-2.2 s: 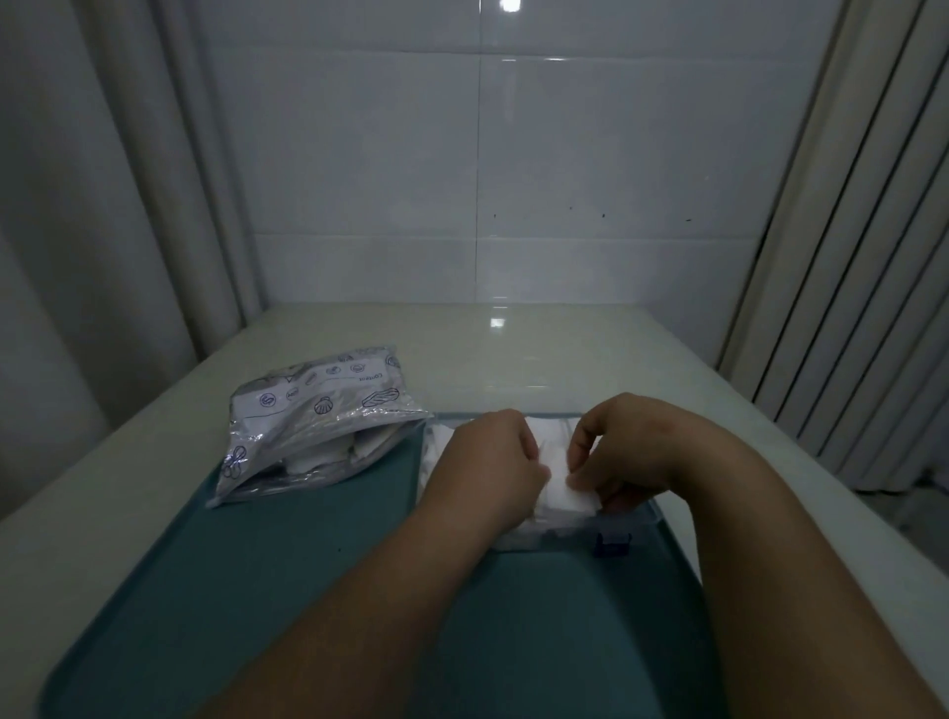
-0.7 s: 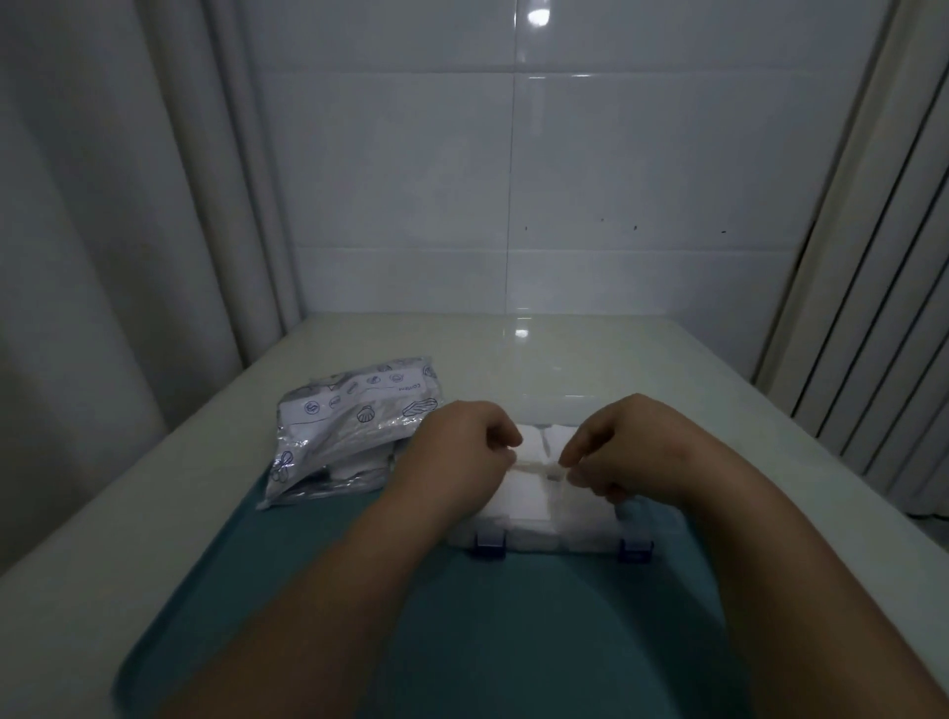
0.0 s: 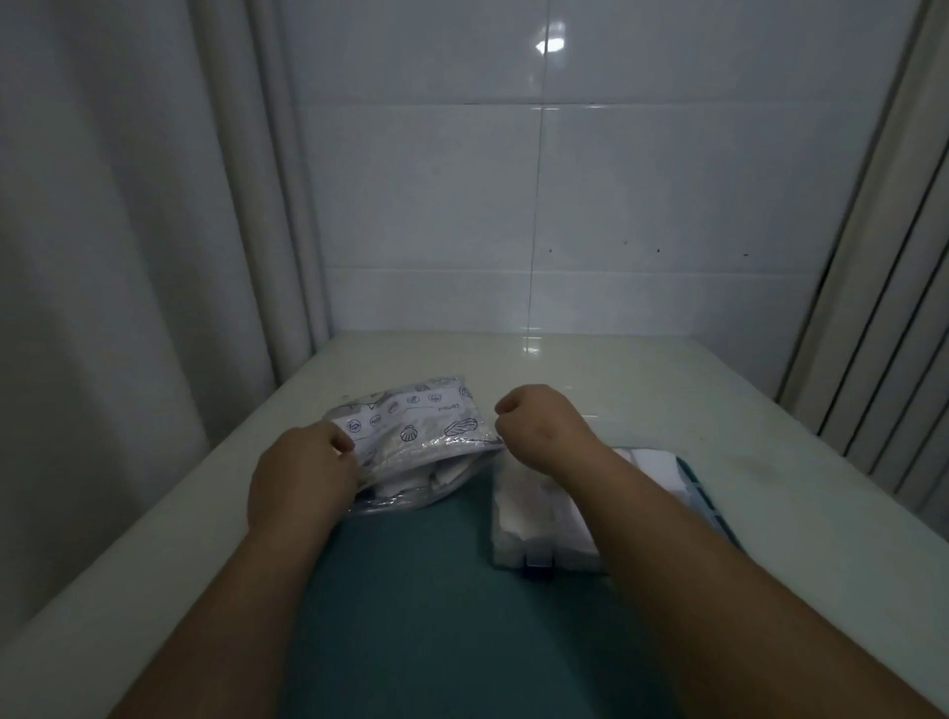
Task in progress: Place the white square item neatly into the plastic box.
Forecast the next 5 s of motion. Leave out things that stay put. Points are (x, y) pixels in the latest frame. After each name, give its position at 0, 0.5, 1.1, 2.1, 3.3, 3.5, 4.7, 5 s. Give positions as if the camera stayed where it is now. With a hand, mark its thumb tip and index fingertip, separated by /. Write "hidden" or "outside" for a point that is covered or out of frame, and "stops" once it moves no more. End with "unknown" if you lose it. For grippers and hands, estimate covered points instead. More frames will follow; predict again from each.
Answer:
silver foil zip bag: (414, 442) (394, 397) (415, 367) (407, 425) (417, 430) stops
loose stack of white square pads: hidden hidden (402, 502) (402, 502) (418, 497) (419, 501) (419, 523) (415, 514)
single white square pad: hidden hidden (454, 497) (454, 497) (461, 452) (475, 435) stops
left hand: (348, 451)/(354, 443) (347, 451)/(348, 452) (333, 409)/(303, 399) (324, 458)/(343, 440) (436, 513)/(414, 494) (431, 511)/(415, 487) (423, 536)/(422, 521) (423, 531)/(418, 508)
right hand: (507, 423)/(498, 425) (470, 433)/(481, 432) (505, 405)/(527, 411) (509, 426)/(496, 405) (478, 452)/(467, 433) (494, 448)/(480, 425) (502, 448)/(487, 419) (504, 447)/(490, 420)

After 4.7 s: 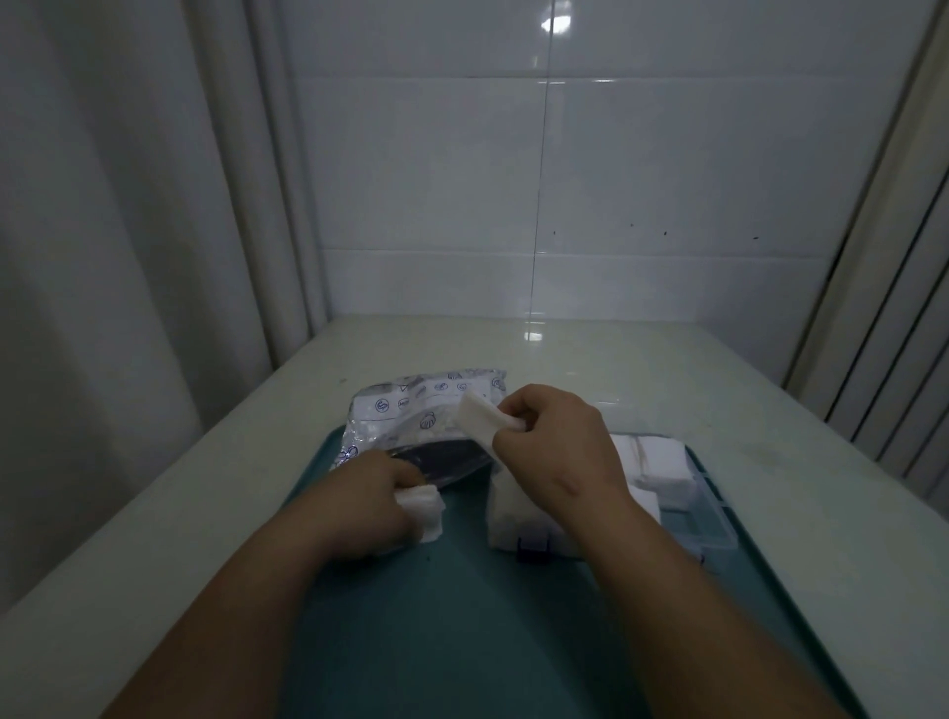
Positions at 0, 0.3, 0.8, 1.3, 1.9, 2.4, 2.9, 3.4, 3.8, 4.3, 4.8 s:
loose stack of white square pads: (420, 511) (415, 502) (444, 460) (509, 407) (539, 418) (590, 427) (703, 454) (729, 510) (719, 532) (727, 527) (692, 523)
single white square pad: (483, 421) (484, 419) (538, 377) (591, 400) (561, 411) (601, 416) (704, 442) (727, 502) (716, 523) (722, 517) (689, 517)
left hand: (424, 525)/(423, 510) (423, 520)/(418, 496) (455, 496)/(439, 465) (498, 400)/(499, 404) (528, 430)/(509, 384) (555, 419)/(539, 390) (654, 444)/(632, 437) (670, 496)/(656, 499) (673, 504)/(664, 483) (669, 502)/(665, 482) (521, 425)/(506, 459)
right hand: (505, 436)/(491, 406) (508, 435)/(493, 406) (539, 406)/(544, 366) (591, 414)/(585, 423) (560, 419)/(571, 411) (584, 421)/(602, 409) (676, 441)/(695, 450) (693, 479)/(704, 472) (684, 501)/(678, 488) (696, 499)/(680, 491) (674, 451)/(658, 427)

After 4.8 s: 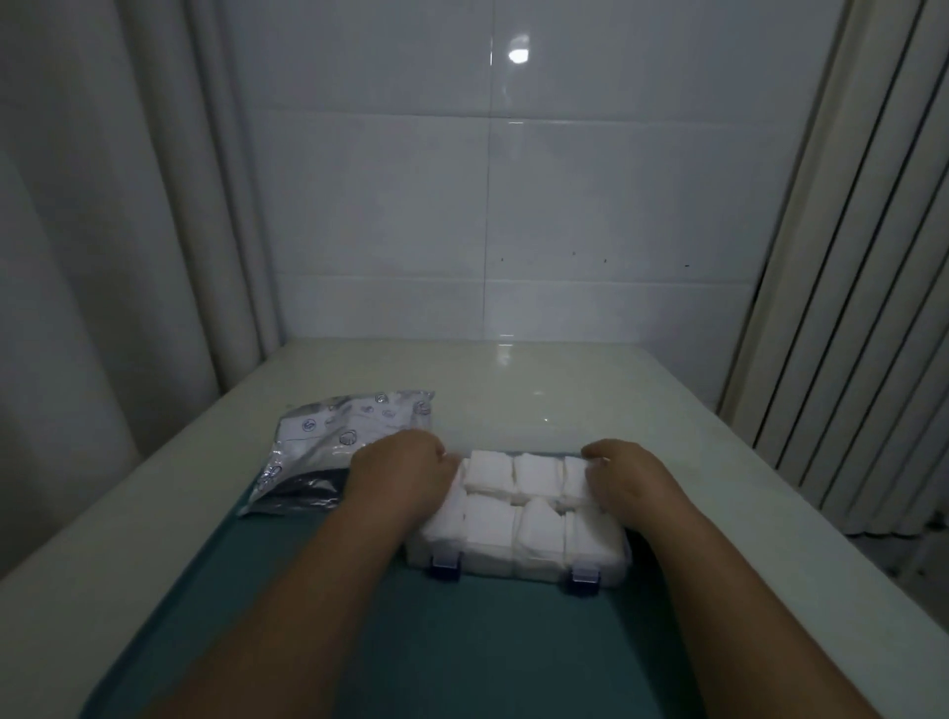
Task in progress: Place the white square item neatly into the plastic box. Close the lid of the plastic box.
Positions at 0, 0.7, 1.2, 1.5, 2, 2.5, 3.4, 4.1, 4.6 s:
silver foil zip bag: (329, 445) (284, 448) (262, 444) (254, 466) stops
clear plastic box with hinged lid and blue latches: (519, 517) (505, 526) (494, 530) (495, 527) (492, 531) (482, 522) (488, 521) (485, 516) (484, 504)
left hand: (450, 449)/(436, 482) (333, 489)/(362, 463) (325, 474)/(347, 447) (390, 453)/(407, 448) (395, 459)/(399, 434) (397, 447)/(396, 460) (410, 566)/(456, 470) (412, 560)/(446, 486) (417, 519)/(428, 478)
right hand: (595, 469)/(584, 446) (579, 473)/(575, 452) (567, 477)/(560, 457) (569, 449)/(565, 460) (569, 460)/(571, 441) (575, 433)/(571, 449) (545, 472)/(560, 446) (532, 486)/(559, 445) (534, 496)/(553, 447)

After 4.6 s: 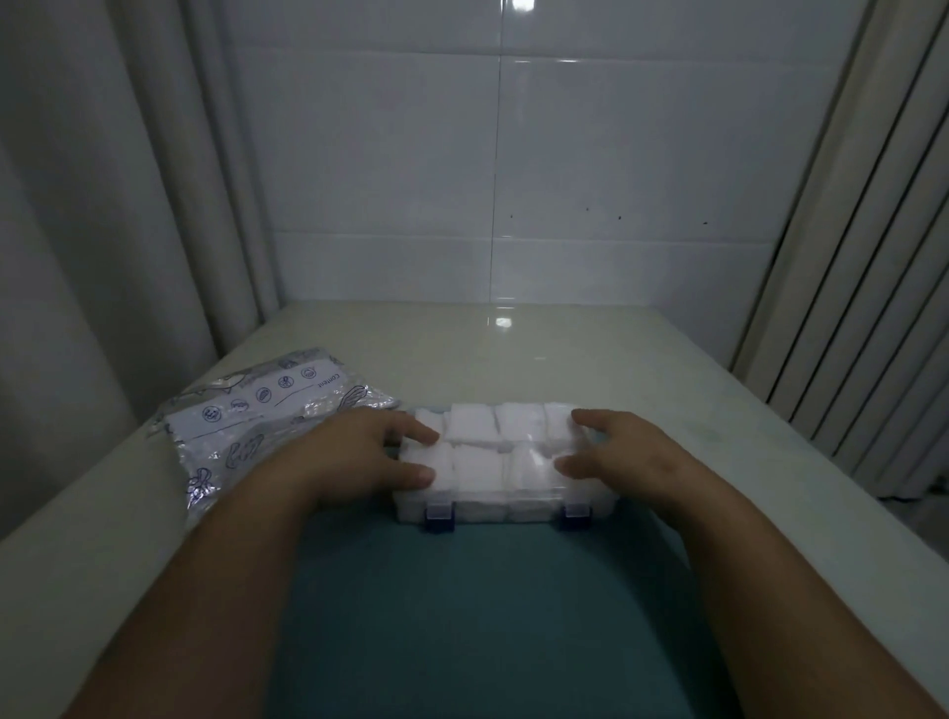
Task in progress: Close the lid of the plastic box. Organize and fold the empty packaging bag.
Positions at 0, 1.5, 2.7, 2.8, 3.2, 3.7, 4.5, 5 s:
silver foil zip bag: (264, 421) (264, 421) (264, 421) (264, 421) (268, 404) (443, 365) (484, 361) (544, 355)
clear plastic box with hinged lid and blue latches: (504, 464) (504, 452) (547, 448) (545, 447) (531, 450) stops
left hand: (434, 480)/(443, 438) (463, 489)/(459, 448) (502, 489)/(497, 433) (487, 466)/(485, 419) (341, 417)/(362, 405) (407, 388)/(415, 355) (446, 404)/(456, 388) (462, 412)/(467, 405)
right hand: (555, 456)/(572, 407) (549, 476)/(554, 426) (581, 471)/(571, 452) (568, 455)/(573, 449) (535, 409)/(526, 393) (518, 380)/(503, 363) (502, 412)/(500, 397) (463, 414)/(465, 410)

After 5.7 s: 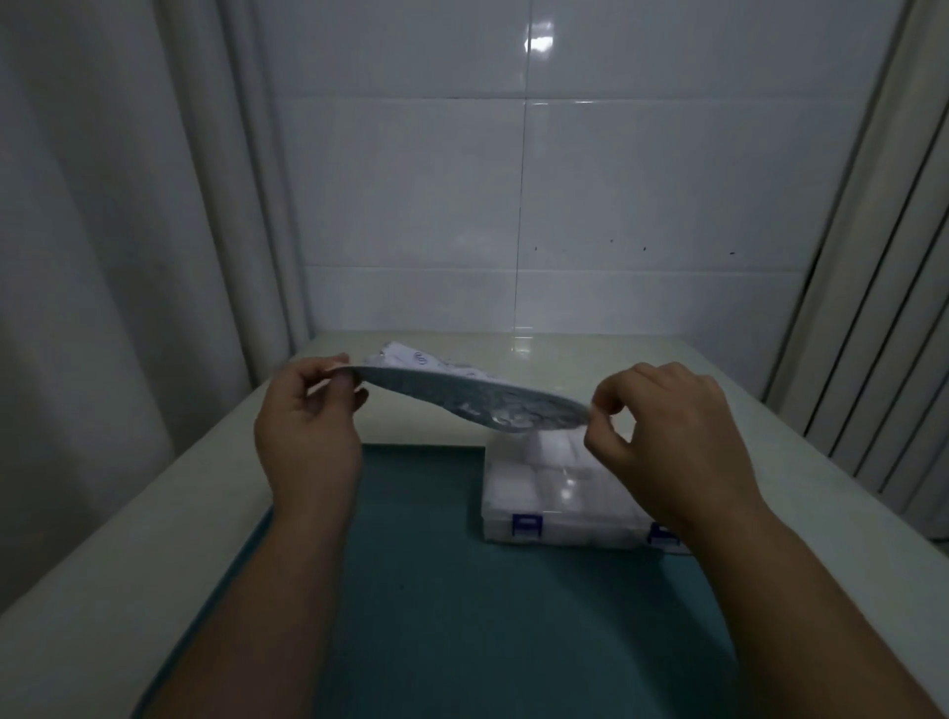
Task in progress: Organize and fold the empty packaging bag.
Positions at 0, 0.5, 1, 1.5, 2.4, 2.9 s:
silver foil zip bag: (464, 393) (482, 391) (496, 384) (505, 416) (433, 396) (392, 470)
left hand: (342, 371)/(346, 364) (323, 362)/(324, 361) (404, 372)/(417, 376) (396, 393)/(403, 390) (350, 396)/(366, 392) (344, 469)/(322, 456)
right hand: (590, 412)/(597, 414) (561, 428)/(566, 418) (592, 391)/(584, 409) (613, 397)/(619, 390) (508, 421)/(504, 388) (448, 473)/(460, 463)

